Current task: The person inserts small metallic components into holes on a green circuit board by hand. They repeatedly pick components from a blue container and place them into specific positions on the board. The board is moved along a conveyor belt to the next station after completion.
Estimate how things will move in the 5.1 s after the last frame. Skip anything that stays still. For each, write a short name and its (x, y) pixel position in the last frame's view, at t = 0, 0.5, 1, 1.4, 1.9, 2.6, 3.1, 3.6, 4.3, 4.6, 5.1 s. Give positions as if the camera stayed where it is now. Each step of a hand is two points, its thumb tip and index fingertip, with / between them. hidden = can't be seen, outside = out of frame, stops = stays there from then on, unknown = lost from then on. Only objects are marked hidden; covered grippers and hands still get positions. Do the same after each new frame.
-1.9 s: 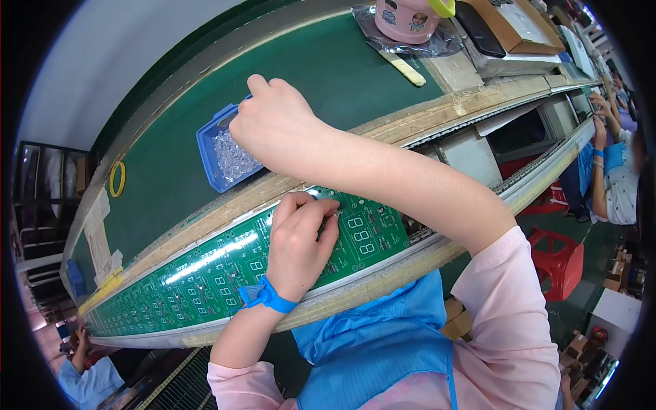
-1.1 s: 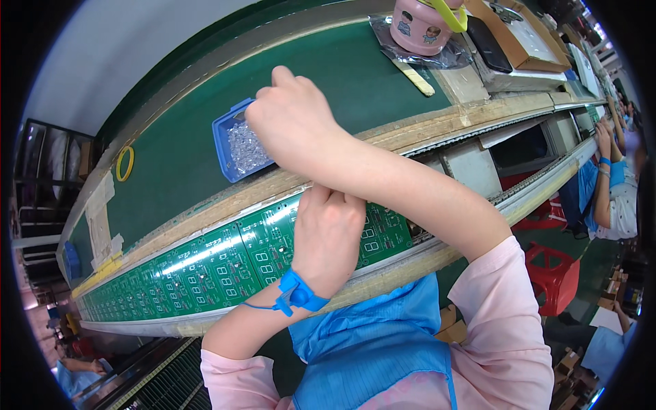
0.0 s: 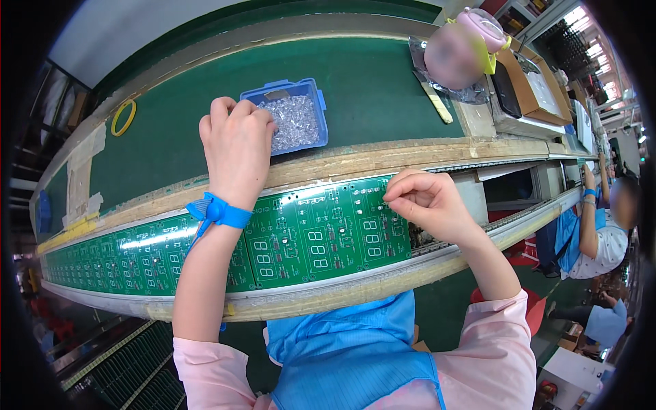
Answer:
green circuit board: (318, 234) (318, 234) (318, 234) (318, 234) (318, 234) (318, 234) (318, 234) (318, 234) (325, 227) (412, 211) (530, 188)
green circuit board: (174, 256) (174, 256) (174, 256) (174, 256) (174, 256) (174, 256) (174, 256) (174, 256) (174, 256) (171, 254) (176, 238)
green circuit board: (98, 263) (98, 263) (98, 263) (98, 263) (98, 263) (98, 263) (98, 263) (98, 263) (98, 263) (105, 264) (113, 265)
left hand: (268, 126)/(264, 120) (264, 117)/(263, 109) (289, 212)/(299, 196) (288, 216)/(296, 201) (284, 219)/(289, 208) (286, 217)/(291, 204) (286, 213)/(292, 200) (289, 211)/(295, 200) (283, 224)/(284, 205) (144, 227)/(133, 218) (108, 233)/(99, 242)
right hand: (392, 204)/(385, 199) (387, 203)/(384, 197) (381, 209)/(382, 204) (382, 211)/(383, 207) (385, 219)/(380, 206) (289, 127)/(287, 125) (291, 125)/(290, 115) (337, 189)/(336, 181) (327, 289)/(319, 275) (407, 253)/(404, 242) (528, 209)/(528, 205)

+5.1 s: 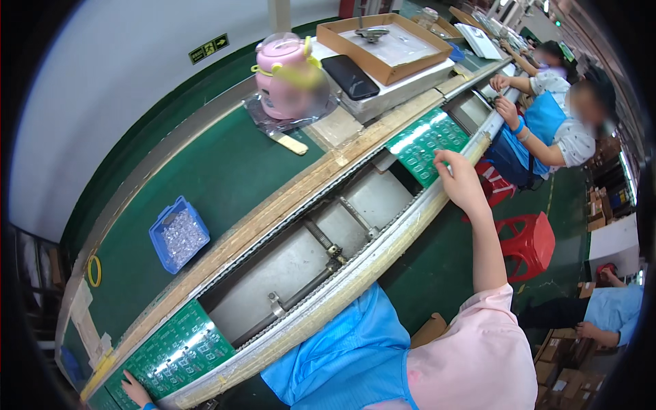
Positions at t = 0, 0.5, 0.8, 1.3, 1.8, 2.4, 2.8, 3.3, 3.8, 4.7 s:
green circuit board: (179, 351) (232, 318) (224, 321) stops
green circuit board: (129, 382) (137, 385) (144, 379) stops
left hand: (124, 369)/(121, 380) (151, 352)/(125, 348) (164, 250)/(161, 239) (176, 241)/(174, 236) (169, 232)/(168, 230) (221, 288)/(221, 281) (228, 293)/(226, 287) (226, 289)/(221, 281) (224, 290)/(222, 281) (226, 291)/(224, 286)
right hand: (437, 164)/(435, 161) (292, 258)/(284, 257) (245, 260)/(238, 259) (240, 261)/(233, 259) (239, 265)/(232, 265) (243, 264)/(236, 257) (247, 269)/(244, 260) (255, 266)/(248, 260) stops

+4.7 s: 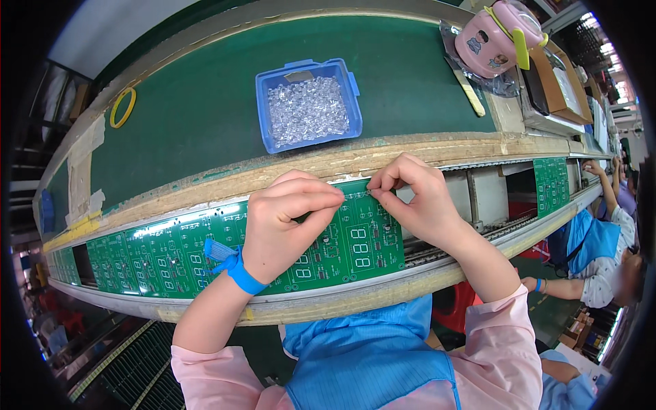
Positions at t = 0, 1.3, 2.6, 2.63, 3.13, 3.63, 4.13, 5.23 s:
left hand: (334, 208)/(339, 200) (318, 195)/(328, 186) (318, 201)/(324, 195) (318, 201)/(324, 195) (319, 200)/(324, 193) (322, 202)/(329, 194) (326, 200)/(328, 193) (320, 200)/(327, 192)
right hand: (378, 191)/(385, 187) (346, 106)/(338, 96) (383, 152)/(372, 148) (384, 151)/(372, 148) (388, 150)/(376, 146) (388, 150)/(377, 146) (387, 151)/(375, 148) (390, 149)/(379, 142)

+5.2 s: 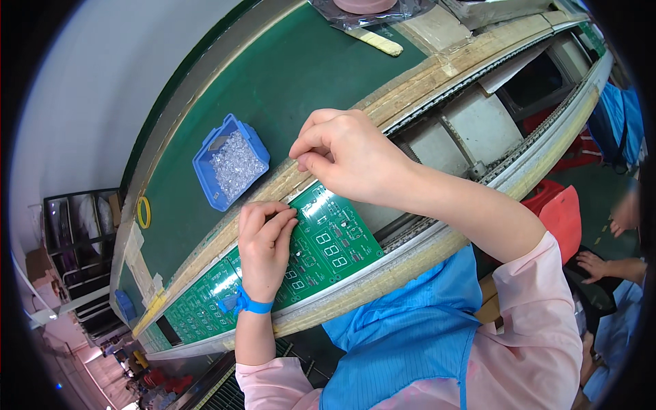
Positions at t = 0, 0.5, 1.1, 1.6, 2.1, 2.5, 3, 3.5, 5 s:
left hand: (291, 221)/(291, 213) (293, 219)/(290, 213) (232, 169)/(227, 162) (232, 158)/(227, 154) (270, 210)/(260, 206) (288, 232)/(279, 217) (287, 234)/(284, 217) (293, 229)/(289, 217) (313, 201)/(310, 199)
right hand: (307, 156)/(298, 155) (300, 160)/(295, 156) (306, 178)/(298, 177) (312, 182)/(300, 178) (308, 176)/(309, 173) (319, 201)/(312, 196) (321, 199)/(312, 194) (330, 196)/(321, 193) (342, 179)/(333, 172)

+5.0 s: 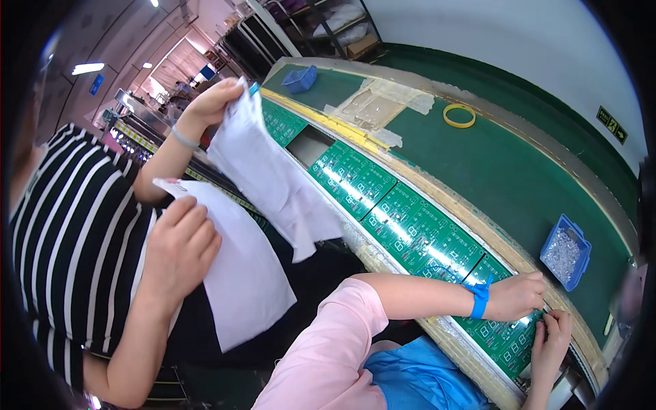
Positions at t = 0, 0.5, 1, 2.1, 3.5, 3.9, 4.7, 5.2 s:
left hand: (529, 312)/(531, 310) (529, 308)/(534, 307) (529, 306)/(533, 305) (526, 280)/(531, 280) (530, 283)/(535, 282) (534, 284)/(540, 284) (543, 274)/(549, 270) (535, 291)/(542, 289)

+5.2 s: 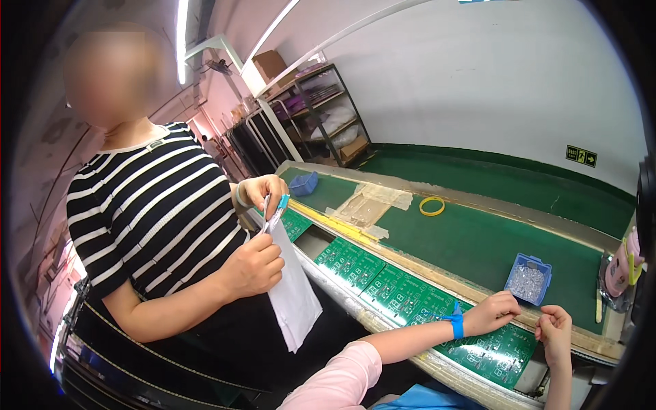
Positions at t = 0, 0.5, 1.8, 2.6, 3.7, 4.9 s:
left hand: (511, 317)/(516, 312) (503, 319)/(511, 314) (504, 329)/(508, 325) (504, 330)/(511, 326) (506, 328)/(512, 325) (510, 329)/(515, 325)
right hand: (542, 316)/(542, 313) (540, 324)/(537, 318) (534, 337)/(534, 329) (529, 340)/(532, 332) (525, 341)/(531, 338) (523, 343)/(532, 322)

